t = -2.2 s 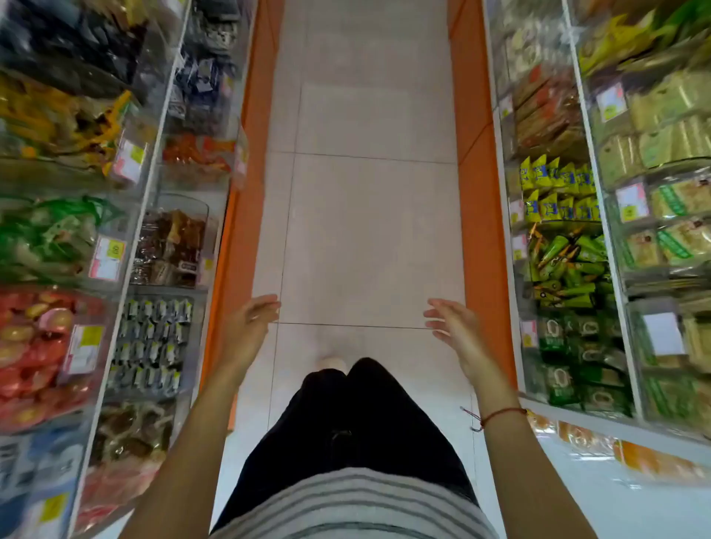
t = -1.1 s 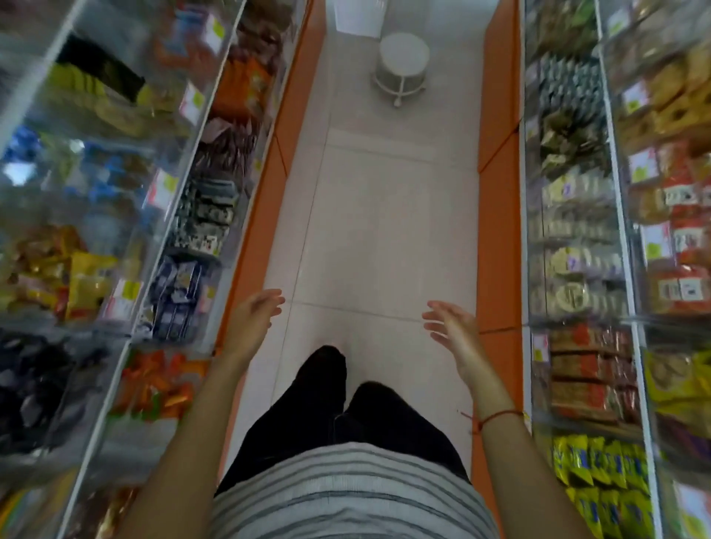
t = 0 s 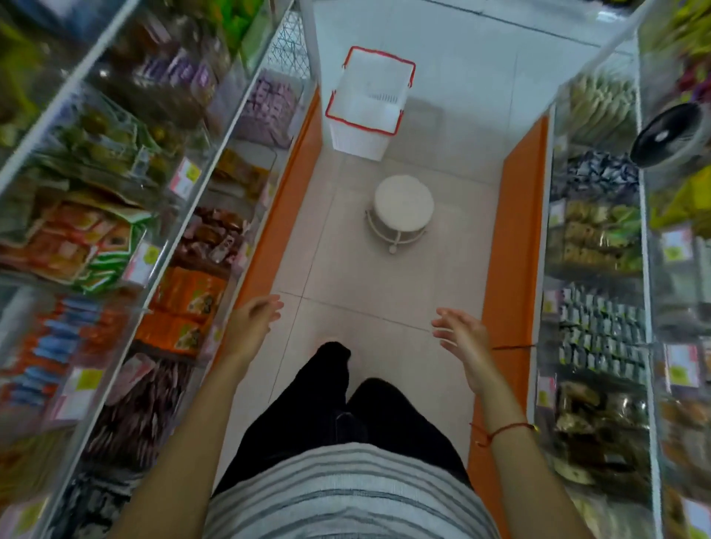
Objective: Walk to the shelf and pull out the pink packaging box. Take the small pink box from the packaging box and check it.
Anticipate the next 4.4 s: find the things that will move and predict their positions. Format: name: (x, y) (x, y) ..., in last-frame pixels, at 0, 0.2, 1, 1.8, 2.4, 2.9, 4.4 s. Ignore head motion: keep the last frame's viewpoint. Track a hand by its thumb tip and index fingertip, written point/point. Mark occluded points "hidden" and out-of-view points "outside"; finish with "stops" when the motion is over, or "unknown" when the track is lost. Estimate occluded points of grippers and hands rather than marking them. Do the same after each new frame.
clear bin of pink snack boxes: (268, 109) (268, 109) (268, 109) (278, 116) (270, 109) (269, 107) (289, 108)
left hand: (274, 299)/(280, 294) (298, 214)/(299, 215) (266, 90)/(267, 85) (265, 114)/(253, 122) (265, 118)/(256, 118) (262, 118)/(260, 118) (279, 114)/(266, 110)
right hand: (442, 312)/(436, 312) (464, 248)/(457, 249) (344, 57)/(346, 66) (288, 85)/(285, 84) (286, 81)/(285, 84) (281, 75)/(277, 78) (240, 102)/(238, 105)

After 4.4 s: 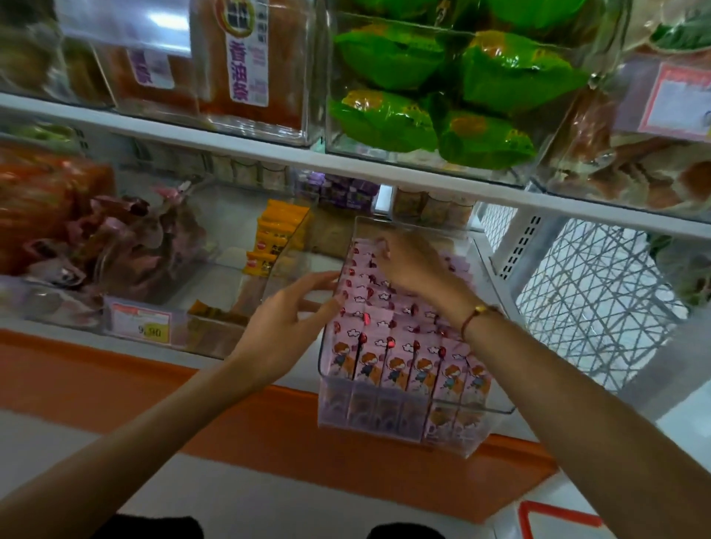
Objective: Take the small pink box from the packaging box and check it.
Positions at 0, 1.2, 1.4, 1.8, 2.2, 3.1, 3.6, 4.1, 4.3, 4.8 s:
small pink cartoon snack box: hidden (378, 282) (388, 287) (366, 306) (363, 315) (382, 273) (389, 275) (346, 234) (342, 230) (352, 206)
left hand: (343, 292)/(346, 265) (379, 283)/(378, 254) (384, 299)/(375, 279) (373, 338)/(358, 288) (378, 347)/(366, 294) (376, 284)/(379, 268) (377, 294)/(362, 240) (351, 254)/(349, 207) (332, 225)/(325, 192) (346, 206)/(345, 180)
right hand: (378, 248)/(378, 252) (406, 236)/(394, 241) (410, 250)/(397, 253) (409, 274)/(393, 277) (376, 289)/(393, 262) (404, 252)/(387, 250) (386, 275)/(396, 250) (349, 274)/(359, 237) (355, 269)/(364, 230) (368, 260)/(370, 248)

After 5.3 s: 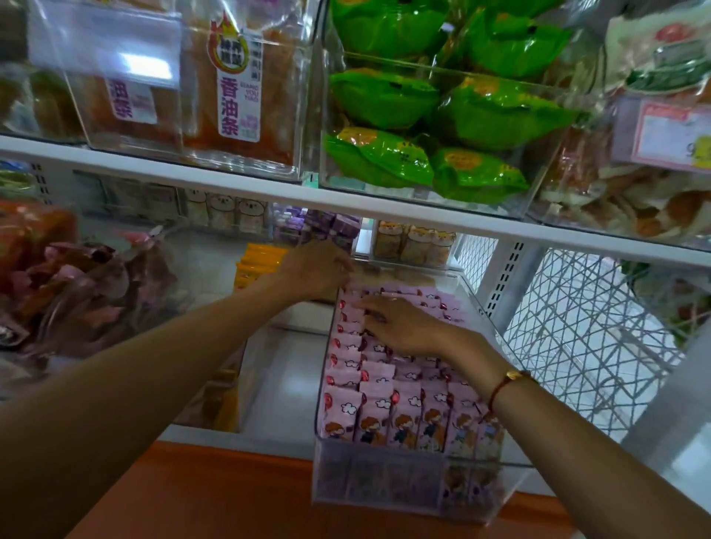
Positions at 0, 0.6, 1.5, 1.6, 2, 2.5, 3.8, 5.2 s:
small pink cartoon snack box: hidden hidden (393, 366) (389, 370) (377, 328) (380, 343) (338, 303) (329, 257)
left hand: (353, 270)/(353, 267) (331, 344)/(337, 325) (397, 416)/(386, 346) (392, 431)/(382, 347) (367, 384)/(355, 347) (385, 383)/(392, 340) (341, 344)/(350, 314) (335, 265)/(314, 238)
right hand: (362, 314)/(349, 300) (350, 287)/(347, 286) (438, 332)/(426, 323) (435, 330)/(422, 322) (389, 335)/(377, 311) (394, 335)/(396, 311) (341, 384)/(371, 323) (357, 296)/(350, 280)

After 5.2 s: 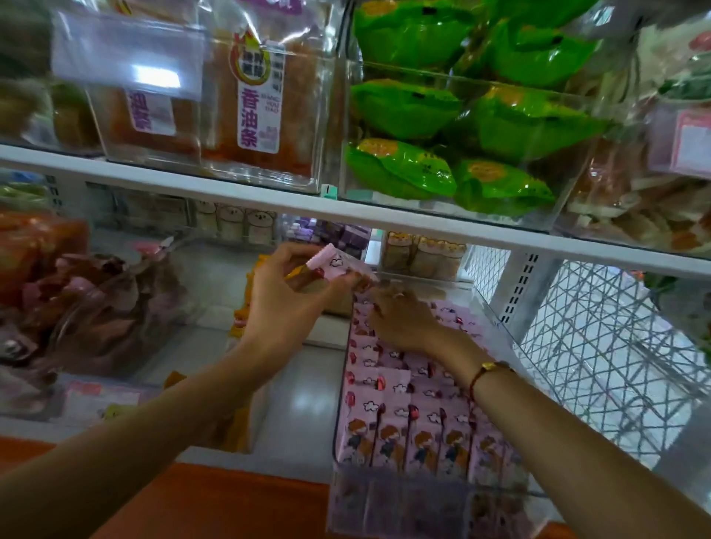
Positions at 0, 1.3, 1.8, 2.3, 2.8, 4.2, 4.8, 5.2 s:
small pink cartoon snack box: hidden hidden (360, 305) (410, 343) (381, 384) (390, 361) (356, 328) (344, 338)
left hand: (351, 279)/(329, 251) (350, 349)/(347, 315) (341, 354)/(341, 331) (357, 354)/(354, 316) (402, 424)/(388, 370) (378, 387)/(414, 358) (359, 348)/(357, 323) (336, 324)/(317, 300)
right hand: (370, 309)/(362, 293) (365, 311)/(360, 301) (362, 297)/(363, 292) (451, 310)/(445, 305) (417, 337)/(406, 334) (394, 367)/(399, 319) (361, 393)/(378, 334) (389, 370)/(380, 333)

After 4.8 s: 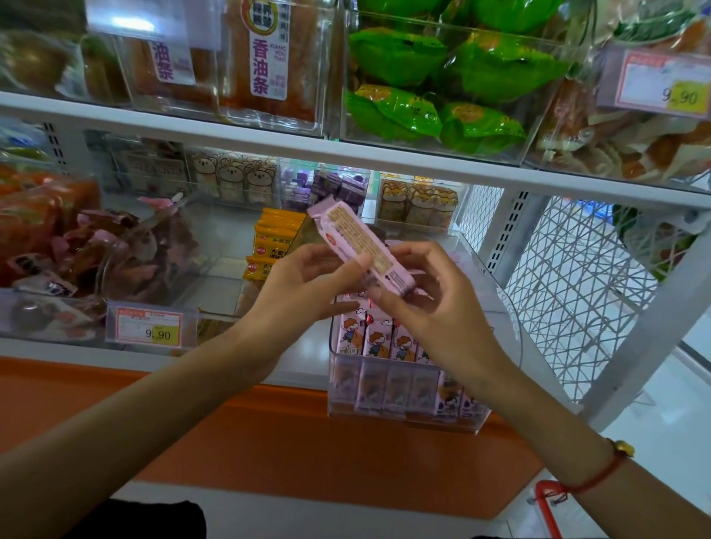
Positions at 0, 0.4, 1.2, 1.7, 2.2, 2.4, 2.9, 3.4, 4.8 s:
small pink cartoon snack box: (360, 247) (350, 257) (322, 213) (326, 210) (363, 230) (366, 230) hidden hidden hidden
small pink cartoon snack box: hidden hidden hidden hidden hidden hidden hidden (370, 242) (374, 293)
left hand: (363, 260)/(360, 247) (344, 242)/(325, 230) (316, 220)/(310, 193) (322, 218)/(323, 189) (368, 237)/(363, 211) (365, 232)/(364, 213) (344, 291)/(349, 272) (337, 292)/(341, 277) (378, 315)/(381, 264)
right hand: (365, 292)/(378, 251) (386, 276)/(378, 255) (387, 273)/(390, 233) (358, 262)/(359, 257) (362, 271)/(355, 262) (363, 268)/(354, 260) (362, 262)/(350, 246) (377, 218)/(379, 220) (396, 284)/(391, 271)

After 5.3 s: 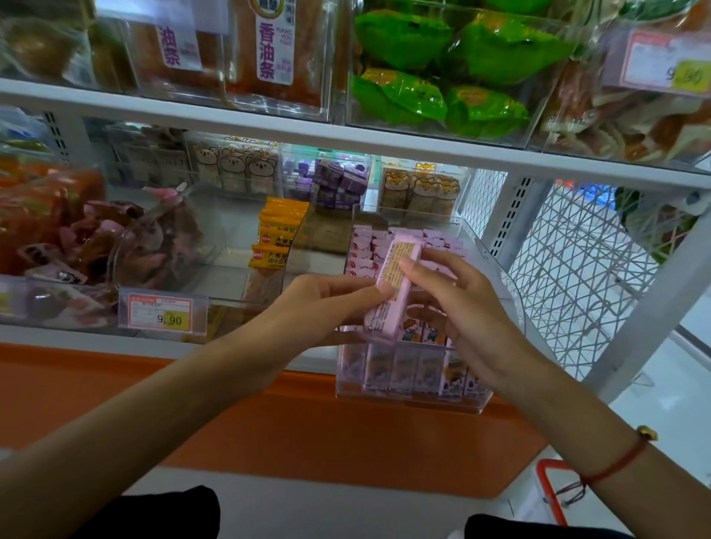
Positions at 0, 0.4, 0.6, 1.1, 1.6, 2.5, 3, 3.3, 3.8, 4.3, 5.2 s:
small pink cartoon snack box: (392, 284) (381, 272) (373, 269) (384, 272) (353, 262) (352, 204) (378, 217) (366, 230) hidden hidden hidden
small pink cartoon snack box: hidden hidden hidden hidden hidden hidden hidden hidden (366, 263) (413, 222) (404, 247)
left hand: (390, 292)/(396, 288) (368, 297)/(372, 251) (370, 291)/(369, 248) (383, 297)/(380, 263) (365, 261)/(356, 221) (363, 212)/(355, 184) (390, 225)/(384, 198) (369, 232)/(373, 216) (354, 274)/(351, 248) (329, 247)/(324, 223) (394, 279)/(383, 242)
right hand: (405, 264)/(398, 251) (395, 302)/(397, 256) (395, 280)/(391, 240) (387, 296)/(399, 239) (374, 299)/(371, 253) (373, 261)/(360, 250) (373, 264)/(361, 252) (373, 268)/(359, 255) (360, 259)/(357, 256) (445, 198)/(446, 197) (422, 243)/(414, 225)

